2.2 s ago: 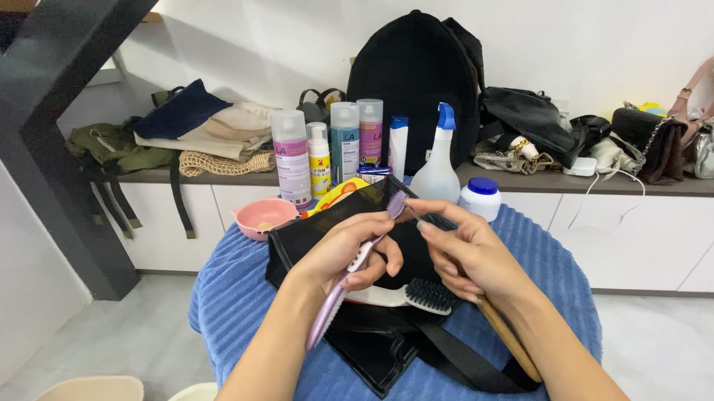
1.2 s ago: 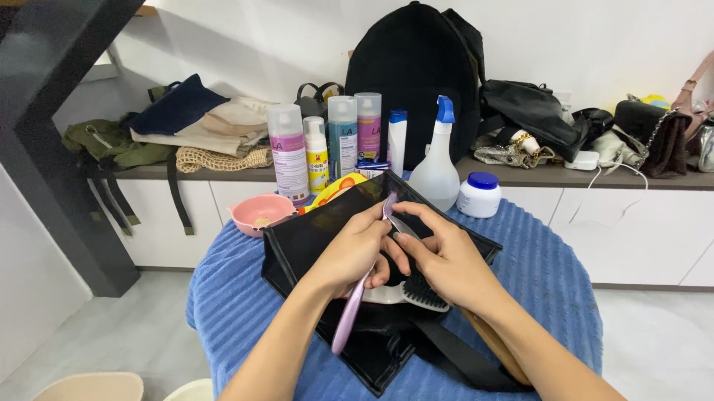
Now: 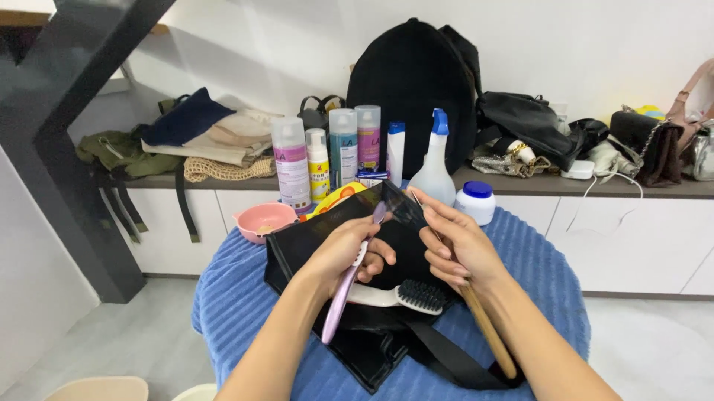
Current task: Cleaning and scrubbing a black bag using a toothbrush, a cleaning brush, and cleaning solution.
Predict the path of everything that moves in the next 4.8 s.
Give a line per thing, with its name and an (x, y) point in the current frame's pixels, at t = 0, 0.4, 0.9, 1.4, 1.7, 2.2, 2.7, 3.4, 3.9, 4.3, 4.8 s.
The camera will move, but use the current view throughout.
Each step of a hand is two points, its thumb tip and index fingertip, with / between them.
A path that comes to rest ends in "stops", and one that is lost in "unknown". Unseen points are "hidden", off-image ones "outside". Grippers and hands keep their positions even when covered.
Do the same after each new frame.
purple and white toothbrush: (356, 265) (356, 274) (366, 290) (366, 290) (366, 290) (366, 290) (366, 290) (384, 291) (417, 254) (408, 225) (409, 231)
wooden-handled knife: (464, 287) (470, 285) (469, 284) (465, 289) (493, 294) (506, 248) (509, 262) (509, 275) (510, 285) stops
white cleaning brush with black bristles: (393, 296) (393, 296) (393, 296) (393, 296) (393, 296) (393, 296) (393, 296) (395, 306) (436, 256) (526, 211) (511, 263)
left hand: (379, 225)/(385, 220) (371, 243)/(367, 227) (400, 221)/(396, 207) (354, 202)/(348, 200) (302, 281)/(306, 304) outside outside (385, 307)/(375, 286) (435, 264)/(442, 270) (424, 236)/(426, 235) (406, 236)/(415, 254)
right hand: (425, 213)/(408, 189) (444, 196)/(401, 203) (430, 209)/(396, 219) (418, 223)/(387, 226) (461, 203)/(442, 205) (494, 248)/(486, 241) (502, 254)/(503, 240) (465, 262)/(459, 260) (425, 241)/(412, 234) (515, 194)/(491, 203) (506, 218)/(512, 231)

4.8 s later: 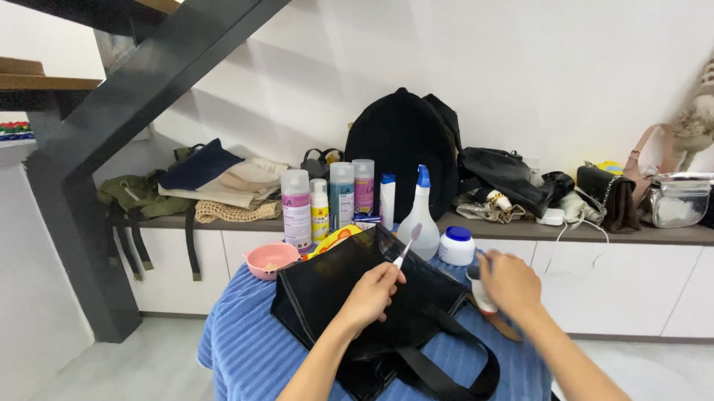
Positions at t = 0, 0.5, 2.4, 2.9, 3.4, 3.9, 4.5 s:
purple and white toothbrush: (397, 264) (452, 257) (417, 245) (400, 263) stops
white cleaning brush with black bristles: (481, 292) hidden (450, 281) stops
black mesh tote bag: (368, 306) (359, 297) hidden (352, 322) stops
small blue and white packet: hidden hidden hidden hidden (404, 234) (357, 248) (352, 254)
left hand: (395, 268)/(403, 284) (431, 347)/(429, 295) unknown
right hand: (479, 256)/(486, 267) (453, 232)/(443, 252) (406, 254)/(404, 252) (399, 267)/(394, 262) (415, 243)/(414, 234) (376, 254)/(369, 256) (368, 267)/(372, 268)

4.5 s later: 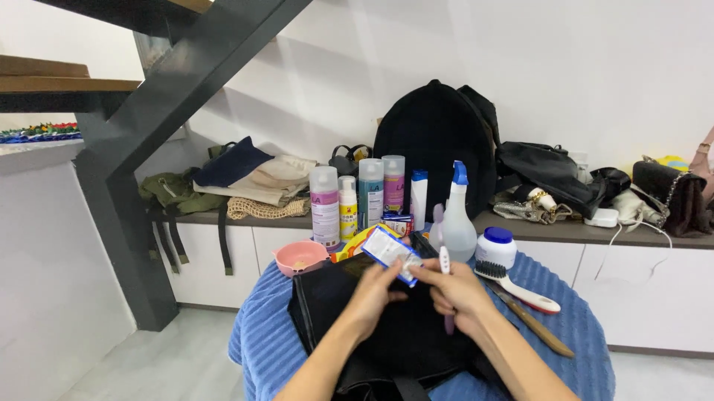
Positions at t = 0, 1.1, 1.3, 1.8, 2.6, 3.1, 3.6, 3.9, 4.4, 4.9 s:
purple and white toothbrush: (444, 265) (440, 270) (435, 271) (433, 253) (417, 265) (413, 271) (426, 276) (427, 290) (416, 278) (412, 274)
small blue and white packet: (393, 255) (399, 273) (394, 273) (375, 264) (369, 264) (364, 265) (358, 259) (433, 236) (480, 245) (482, 276)
left hand: (401, 261)/(406, 245) (415, 281)/(405, 266) (405, 269)/(400, 260) (385, 262)/(382, 259) (378, 257)/(372, 253) (371, 259)/(370, 256) (365, 257)/(359, 253) (440, 240)/(444, 227) (472, 239)/(470, 237) (490, 246)/(477, 240)
right hand: (410, 269)/(414, 270) (414, 274)/(415, 274) (401, 270)/(401, 278) (430, 256)/(423, 254) (417, 267)/(412, 265) (412, 276)/(407, 270) (421, 263)/(412, 275) (420, 288)/(421, 285) (432, 268)/(430, 273) (430, 269)/(429, 273)

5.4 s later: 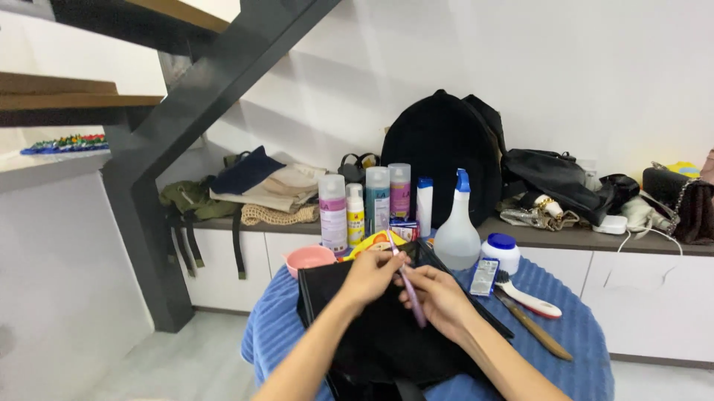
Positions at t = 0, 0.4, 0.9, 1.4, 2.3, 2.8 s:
purple and white toothbrush: (405, 276) (317, 240) (317, 243) (274, 275) (277, 283) (277, 285)
black mesh tote bag: (385, 329) (385, 329) (385, 329) (376, 298) (384, 321) (386, 320)
spray bottle with blue nozzle: (457, 229) (457, 229) (456, 226) (489, 216) (596, 367) (627, 381)
left hand: (403, 254)/(410, 263) (312, 233)/(328, 239) (309, 229)/(328, 234) (294, 265)/(286, 266) (305, 277)/(291, 277) (304, 277)/(291, 279)
right hand: (406, 271)/(408, 278) (446, 204)/(474, 196) (438, 185)/(448, 180) (438, 137)/(438, 160) (463, 300)/(490, 346) (492, 304)/(519, 347)

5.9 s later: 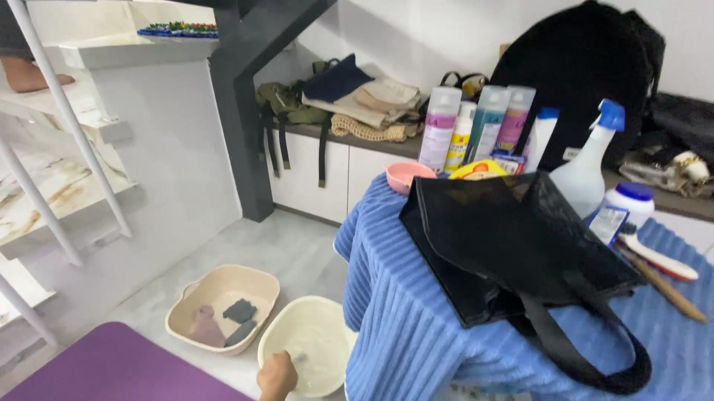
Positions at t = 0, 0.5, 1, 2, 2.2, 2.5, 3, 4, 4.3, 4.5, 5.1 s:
purple and white toothbrush: (295, 359) (281, 373) (280, 306) (554, 172) (547, 212) (505, 224) (503, 236) (614, 266) (688, 229) (653, 184) (580, 181)
black mesh tote bag: (508, 243) (508, 243) (508, 243) (508, 243) (512, 256) (511, 257) (509, 256) (515, 254) (554, 270) (593, 301) (570, 293)
left hand: (284, 372)/(286, 364) (277, 384)/(278, 374) (276, 313)/(283, 320) (491, 165)/(486, 156) (457, 183)/(449, 178) (427, 181)/(422, 208) (429, 180)/(435, 205) (436, 183)/(445, 196) (465, 188)/(459, 186) (518, 184)/(507, 206) (469, 197)/(473, 216)

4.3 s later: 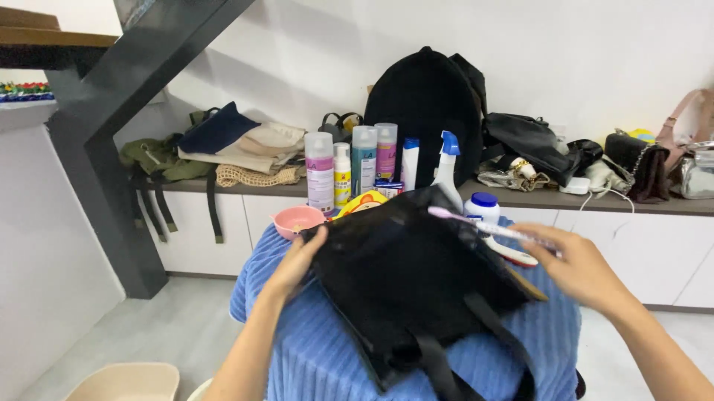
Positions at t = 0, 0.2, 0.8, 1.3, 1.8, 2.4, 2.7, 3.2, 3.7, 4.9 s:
purple and white toothbrush: (493, 228) (461, 199) (421, 201) (403, 220) (400, 228) (403, 221) (399, 226) (393, 250) (390, 233) (392, 229)
black mesh tote bag: (415, 284) (449, 303) (436, 297) (437, 299) stops
left hand: (325, 227)/(328, 223) (370, 214)/(372, 233) (340, 231)/(347, 247) (341, 227)/(349, 240) (340, 227)/(347, 240) (339, 228)/(346, 244) (339, 229)/(346, 245) (340, 232)/(346, 247) (340, 231)/(345, 244) (342, 227)/(350, 240)
right hand: (525, 243)/(510, 229) (478, 203)/(474, 207) (425, 191)/(440, 213) (409, 208)/(430, 217) (401, 213)/(425, 223) (408, 209)/(431, 227) (402, 210)/(424, 229) (393, 231)/(420, 243) (394, 216)/(420, 228) (396, 212)/(418, 218)

